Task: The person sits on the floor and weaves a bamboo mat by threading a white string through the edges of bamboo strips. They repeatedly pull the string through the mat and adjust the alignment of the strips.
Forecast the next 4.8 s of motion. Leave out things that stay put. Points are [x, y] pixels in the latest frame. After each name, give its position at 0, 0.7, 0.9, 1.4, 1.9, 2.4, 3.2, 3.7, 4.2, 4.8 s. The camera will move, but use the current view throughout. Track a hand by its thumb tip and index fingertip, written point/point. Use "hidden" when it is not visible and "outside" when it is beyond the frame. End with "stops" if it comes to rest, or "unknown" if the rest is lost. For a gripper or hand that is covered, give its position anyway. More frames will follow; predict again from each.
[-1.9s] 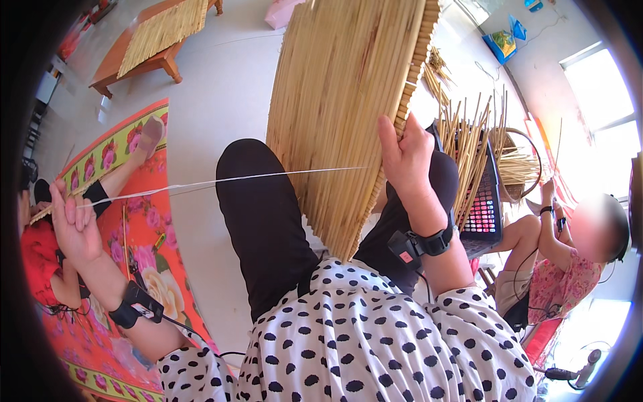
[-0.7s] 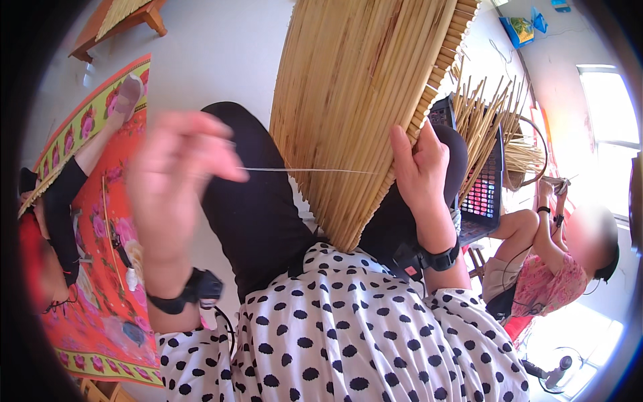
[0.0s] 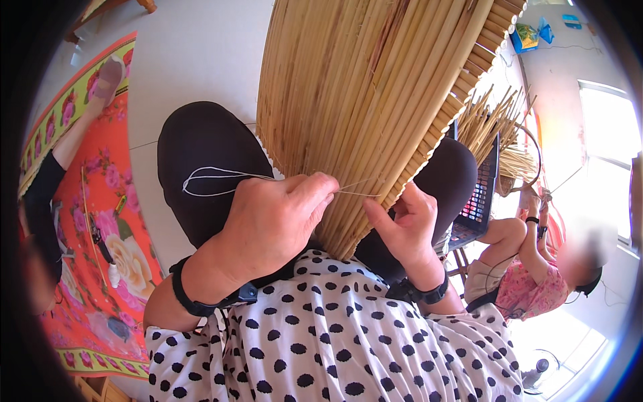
bamboo stalk mat: [370, 100] [369, 100] [369, 100] [368, 102] [367, 102] [358, 103] [361, 106] [363, 105] [337, 100] [247, 86]
needle with white string: [347, 192] [354, 193] [357, 195] [355, 198] [356, 196] [350, 200] [352, 197] [354, 193] [337, 197] [193, 201]
left hand: [323, 198]/[328, 188] [319, 206]/[337, 188] [322, 205]/[339, 189] [319, 207]/[339, 193] [320, 207]/[340, 192] [312, 213]/[334, 195] [311, 214]/[333, 196] [315, 210]/[334, 194] [300, 210]/[325, 193] [235, 237]/[244, 219]
right hand: [359, 203]/[376, 191] [363, 202]/[365, 182] [363, 202]/[365, 182] [360, 203]/[363, 184] [359, 203]/[363, 184] [352, 206]/[362, 186] [353, 203]/[362, 188] [355, 203]/[362, 185] [339, 208]/[352, 166] [295, 238]/[302, 181]

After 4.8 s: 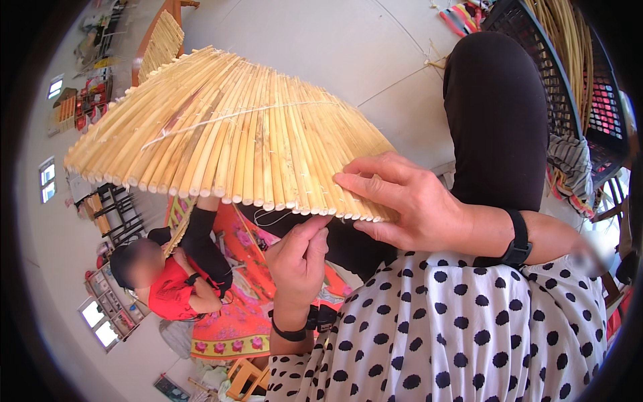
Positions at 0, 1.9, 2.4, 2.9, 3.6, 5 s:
bamboo stalk mat: [256, 136] [259, 125] [256, 123] [258, 117] [260, 88] [266, 73]
needle with white string: [276, 216] [268, 223] [272, 219] [274, 215] [304, 198] [308, 190]
left hand: [320, 231]/[321, 216] [312, 236]/[310, 222] [319, 235]/[317, 216] [321, 230]/[317, 214] [323, 212]/[322, 194] [330, 198]/[332, 182]
right hand: [365, 223]/[340, 177] [374, 225]/[346, 179] [373, 222]/[339, 175] [382, 215]/[340, 173] [378, 202]/[344, 149] [382, 195]/[353, 130]

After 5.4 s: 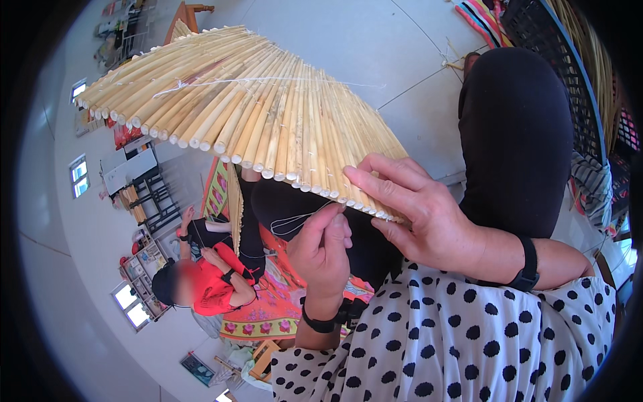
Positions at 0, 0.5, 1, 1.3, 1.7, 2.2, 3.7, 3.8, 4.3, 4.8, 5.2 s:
bamboo stalk mat: [266, 111] [267, 125] [262, 131] [254, 120] [257, 107] [284, 112] [351, 91] [351, 92] [346, 95] [343, 94] [333, 101]
needle with white string: [316, 211] [293, 221] [292, 223] [294, 223] [292, 215] [372, 190] [383, 154] [382, 156] [377, 162] [374, 164] [371, 167]
left hand: [336, 216]/[336, 204] [331, 213]/[331, 212] [334, 219]/[331, 211] [344, 205]/[338, 199] [362, 188]/[359, 185] [373, 195]/[367, 194] [370, 177]/[369, 160] [370, 179]/[369, 162] [365, 185]/[364, 168] [361, 186]/[360, 169] [357, 188]/[358, 173]
right hand: [382, 221]/[346, 170] [382, 221]/[340, 181] [379, 225]/[342, 184] [374, 222]/[354, 177] [379, 195]/[368, 163] [388, 190]/[386, 165] [420, 145]/[430, 108] [420, 146]/[430, 110] [417, 150]/[427, 114] [414, 150]/[424, 115] [410, 157]/[415, 121]

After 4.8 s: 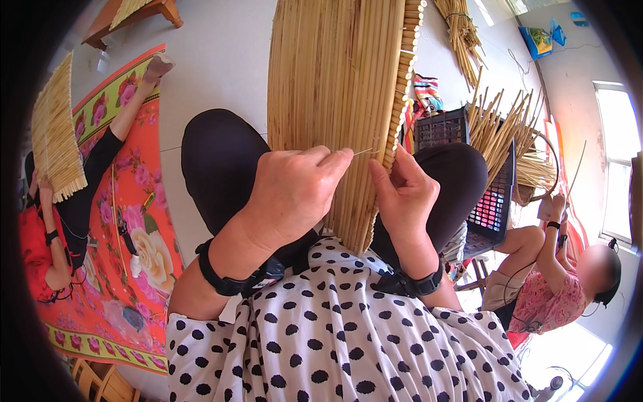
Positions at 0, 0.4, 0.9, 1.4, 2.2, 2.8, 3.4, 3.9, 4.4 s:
bamboo stalk mat: [340, 95] [333, 93] [283, 93] [239, 121] [244, 102] [271, 74] [278, 75] [281, 75] [275, 90]
needle with white string: [360, 153] [355, 153] [302, 194] [251, 228] [269, 225] [277, 198] [272, 206] [280, 203] [278, 206]
left hand: [328, 168]/[345, 151] [323, 168]/[339, 154] [277, 210]/[293, 193] [236, 239]/[240, 225] [257, 236]/[262, 212] [258, 216]/[265, 191] [258, 211]/[257, 202] [265, 203]/[266, 196] [263, 207]/[264, 198]
right hand: [368, 162]/[387, 143] [366, 165]/[383, 143] [323, 204]/[336, 171] [294, 237]/[286, 183] [305, 231]/[298, 172] [307, 209]/[313, 147] [310, 208]/[314, 152] [310, 212]/[314, 157] [304, 215]/[308, 159]

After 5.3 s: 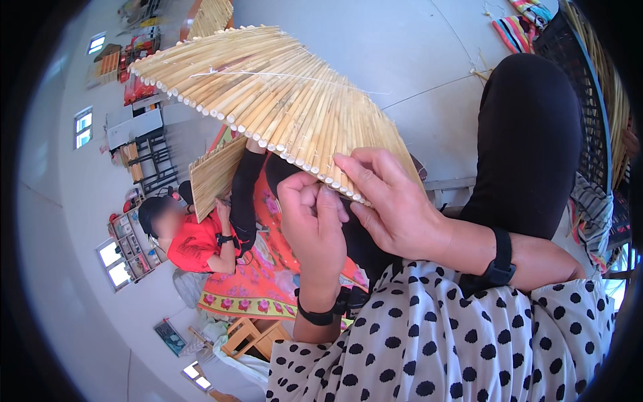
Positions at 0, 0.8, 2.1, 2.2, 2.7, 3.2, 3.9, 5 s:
bamboo stalk mat: [286, 100] [291, 101] [371, 47] [373, 47] [343, 102] [290, 101] [252, 150] [259, 165]
left hand: [324, 183]/[318, 174] [309, 161]/[290, 165] [323, 167]/[309, 157] [318, 162]/[307, 155] [296, 182]/[283, 169] [280, 223]/[275, 228] [261, 242]/[251, 245] [193, 156]/[178, 142]
right hand: [358, 206]/[340, 157] [343, 213]/[331, 167] [371, 170]/[343, 147] [380, 152]/[361, 129] [431, 55]/[420, 55] [450, 143]/[435, 74] [479, 159]/[448, 77] [279, 117]/[286, 72]

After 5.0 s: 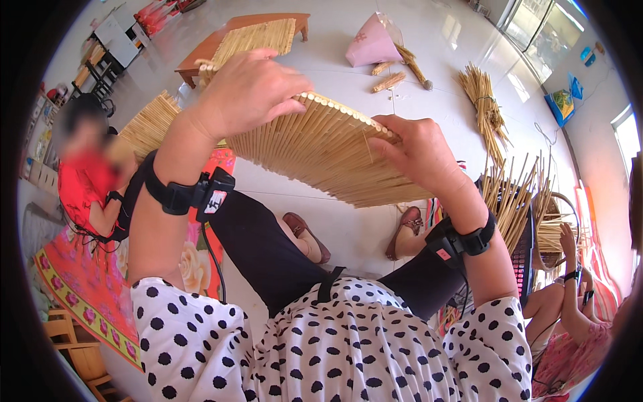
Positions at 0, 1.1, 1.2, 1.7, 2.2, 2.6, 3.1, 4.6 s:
bamboo stalk mat: [327, 151] [369, 147] [373, 145] [396, 144] [362, 144] [382, 169] [381, 173] [356, 144]
needle with white string: [370, 149] [418, 163] [422, 163] [437, 167] [391, 158] [352, 129] [391, 163] [165, 221]
left hand: [300, 106]/[301, 91] [414, 149]/[419, 145] [425, 164]/[430, 166] [447, 151]/[428, 165] [393, 172]/[379, 191] [325, 149]/[322, 151] [355, 157]/[358, 151] [159, 224]/[157, 226]
right hand: [370, 140]/[379, 129] [428, 156]/[440, 172] [435, 165]/[446, 181] [450, 158]/[457, 175] [398, 165]/[407, 169] [420, 149]/[424, 166] [413, 152]/[417, 169] [326, 182]/[344, 176]

